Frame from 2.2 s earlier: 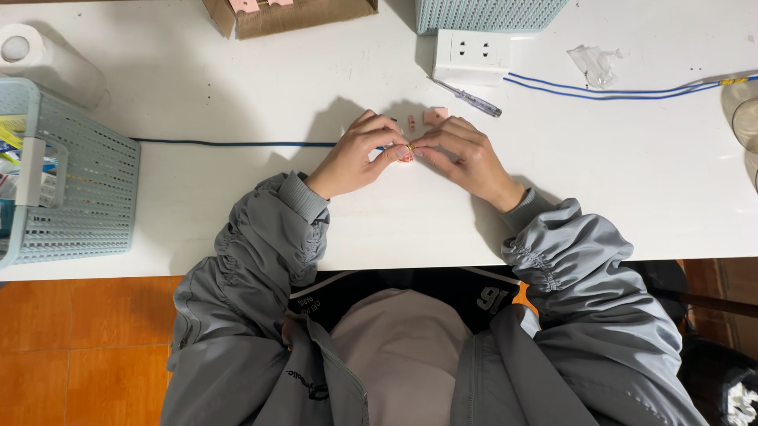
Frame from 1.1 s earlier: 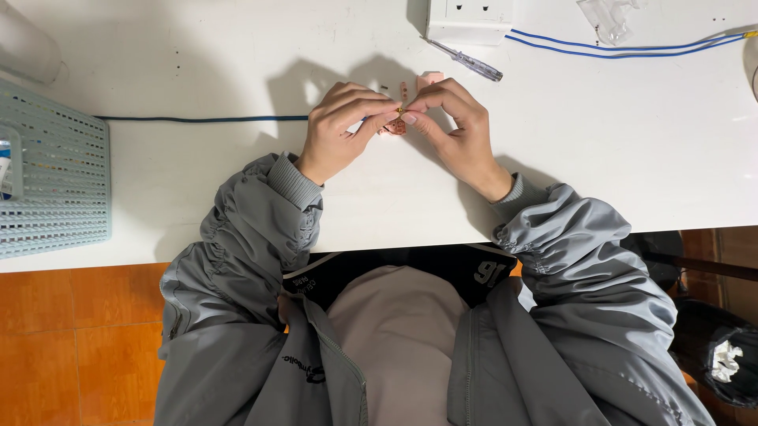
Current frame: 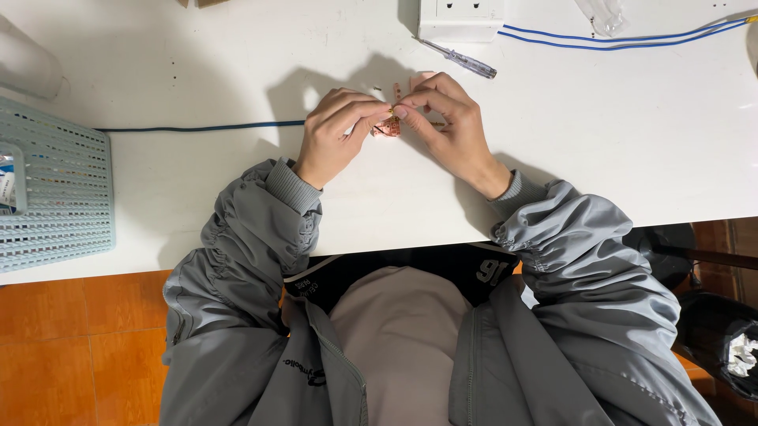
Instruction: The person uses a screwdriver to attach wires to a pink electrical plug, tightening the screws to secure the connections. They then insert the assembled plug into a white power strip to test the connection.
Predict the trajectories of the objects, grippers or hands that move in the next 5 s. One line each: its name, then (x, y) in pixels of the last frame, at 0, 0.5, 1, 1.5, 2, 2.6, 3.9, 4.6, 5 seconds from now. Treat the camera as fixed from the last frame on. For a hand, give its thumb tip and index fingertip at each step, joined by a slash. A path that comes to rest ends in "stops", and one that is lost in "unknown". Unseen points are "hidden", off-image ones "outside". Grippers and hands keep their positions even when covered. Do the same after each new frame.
right hand: (399, 110)/(398, 107) (399, 110)/(395, 100) (397, 113)/(394, 102) (395, 114)/(395, 105) (401, 109)/(395, 104) (395, 117)/(396, 108) (399, 115)/(401, 110) (424, 128)/(425, 118) (433, 89)/(420, 86)

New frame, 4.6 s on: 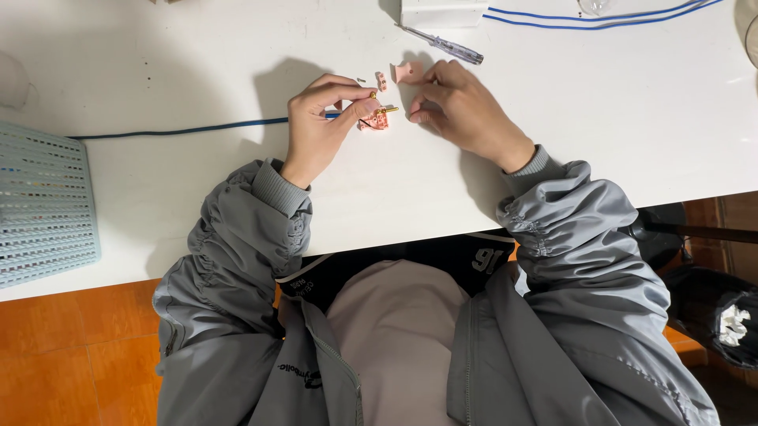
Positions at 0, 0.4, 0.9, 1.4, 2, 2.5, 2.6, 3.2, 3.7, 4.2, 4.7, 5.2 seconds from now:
brass terminal with prong: (373, 95) (374, 98) (381, 102) (382, 101) (385, 99) (386, 109) (385, 113) (379, 122) stops
left hand: (376, 104)/(372, 93) (377, 107)/(372, 98) (382, 110)/(380, 99) (381, 110)/(379, 100) (378, 105)/(381, 90) (380, 108)/(379, 93) (375, 111)/(378, 95) (373, 126)/(364, 122) (372, 124)/(362, 119) (370, 122)/(362, 120) (376, 129)/(364, 118) (364, 129)/(367, 117)
right hand: (412, 120)/(412, 110) (418, 80)/(405, 78) (406, 91)/(405, 85) (395, 105)/(400, 103) (398, 103)/(393, 96) (394, 115)/(391, 102) (392, 118)/(389, 109) (392, 125)/(385, 117) (389, 126)/(384, 118) (386, 126)/(381, 118) (389, 126)/(386, 121) (391, 126)/(388, 126)

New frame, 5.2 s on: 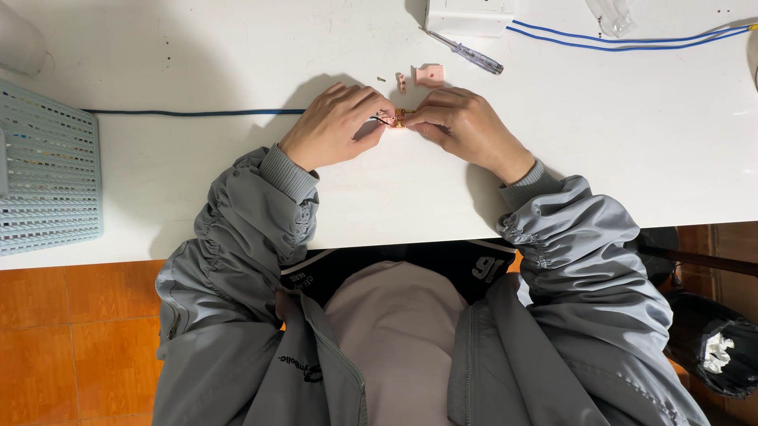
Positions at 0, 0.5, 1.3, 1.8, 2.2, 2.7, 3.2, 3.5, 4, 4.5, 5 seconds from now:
clear-handled screwdriver: (468, 53) (469, 52) (430, 72) (429, 76) (420, 85) (415, 91) (412, 97) stops
right hand: (409, 125)/(407, 125) (468, 70)/(477, 44) (432, 78)/(444, 24) (431, 82)/(442, 37) (421, 92)/(426, 52) (424, 96)/(418, 62) (408, 109)/(405, 86) (410, 105)/(409, 81) (405, 111)/(404, 80) (408, 113)/(403, 80) (399, 118)/(410, 84)

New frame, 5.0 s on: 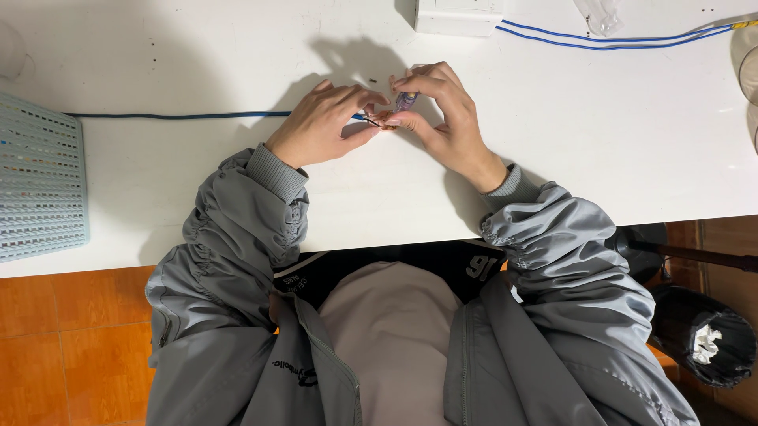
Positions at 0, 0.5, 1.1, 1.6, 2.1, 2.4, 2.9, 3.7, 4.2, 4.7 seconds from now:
clear-handled screwdriver: (404, 102) (404, 99) (428, 111) (421, 115) (422, 116) (420, 116) (438, 72) (457, 63) (424, 84) (419, 89)
small pink clamp bar: (392, 82) (392, 82) (392, 82) (392, 82) (392, 82) (392, 82) (392, 82) (392, 119) stops
left hand: (376, 128)/(380, 104) (375, 129)/(383, 105) (378, 125)/(378, 109) (366, 117)/(380, 105) (371, 118)/(379, 101) (369, 116)/(379, 101) (384, 95)/(385, 73) (390, 127)/(386, 115) (390, 133)/(385, 120) (390, 135)/(378, 125)
right hand: (391, 120)/(401, 87) (394, 115)/(409, 83) (402, 131)/(404, 105) (397, 135)/(397, 110) (398, 133)/(399, 108) (399, 134)/(397, 110) (429, 81)/(428, 40) (449, 66)/(460, 31) (426, 87)/(429, 50) (423, 92)/(423, 55)

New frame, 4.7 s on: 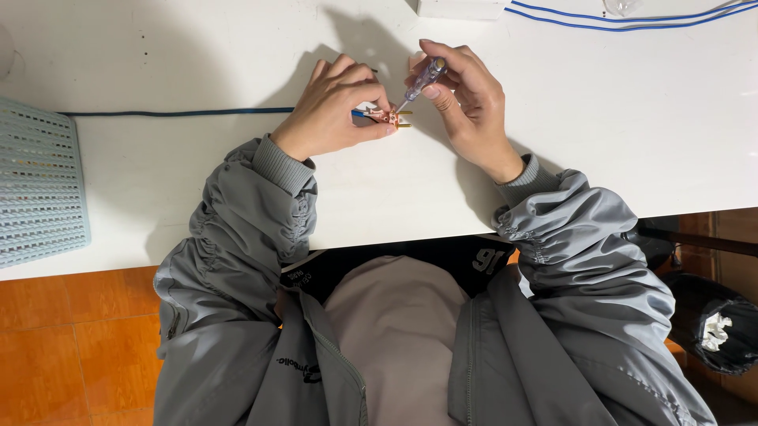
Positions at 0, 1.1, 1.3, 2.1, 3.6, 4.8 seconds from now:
clear-handled screwdriver: (423, 82) (407, 79) (406, 78) (401, 90) (408, 93) (415, 98)
right hand: (427, 85)/(426, 45) (414, 75)/(404, 45) (414, 75)/(404, 45) (404, 94)/(387, 64) (395, 98)/(391, 75) (411, 102)/(396, 48)

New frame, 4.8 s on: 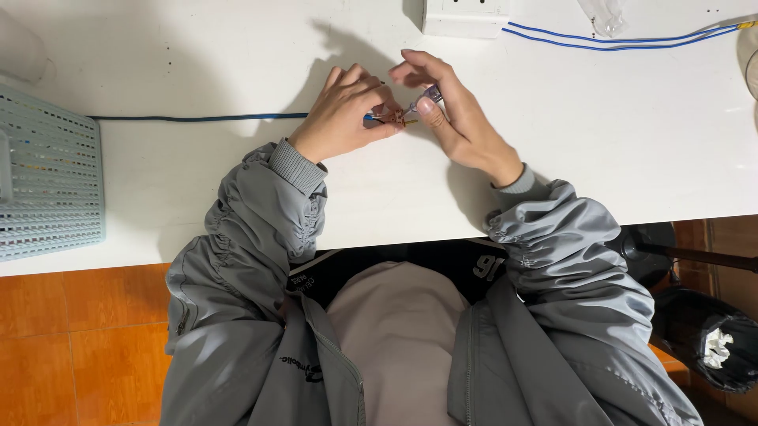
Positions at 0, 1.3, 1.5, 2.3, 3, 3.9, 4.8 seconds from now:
pink plug base: (392, 118) (393, 119) (393, 120) (391, 121) (396, 102) (391, 84) (369, 48)
dark blue cable: (213, 118) (213, 118) (213, 118) (213, 118) (216, 117) (212, 98) (214, 125)
clear-handled screwdriver: (424, 99) (463, 49) (460, 72) (421, 109) (435, 91) (442, 91) (427, 84)
pink plug cover: hidden (426, 80) (426, 80) (394, 119) (398, 100) (391, 82) (370, 47)
brass terminal with prong: (410, 122) (410, 127) (412, 126) (414, 113) (417, 101) (415, 90) (391, 38)
left hand: (400, 129)/(389, 115) (400, 141)/(402, 99) (365, 84)/(367, 82) (385, 121)/(380, 105) (394, 112)/(390, 81) (377, 84)/(376, 85) (365, 58)/(374, 44)
right hand: (421, 103)/(408, 54) (468, 48)/(462, 36) (428, 79)/(434, 40) (393, 134)/(395, 113) (398, 117)/(406, 72) (422, 84)/(411, 69) (398, 74)/(390, 74)

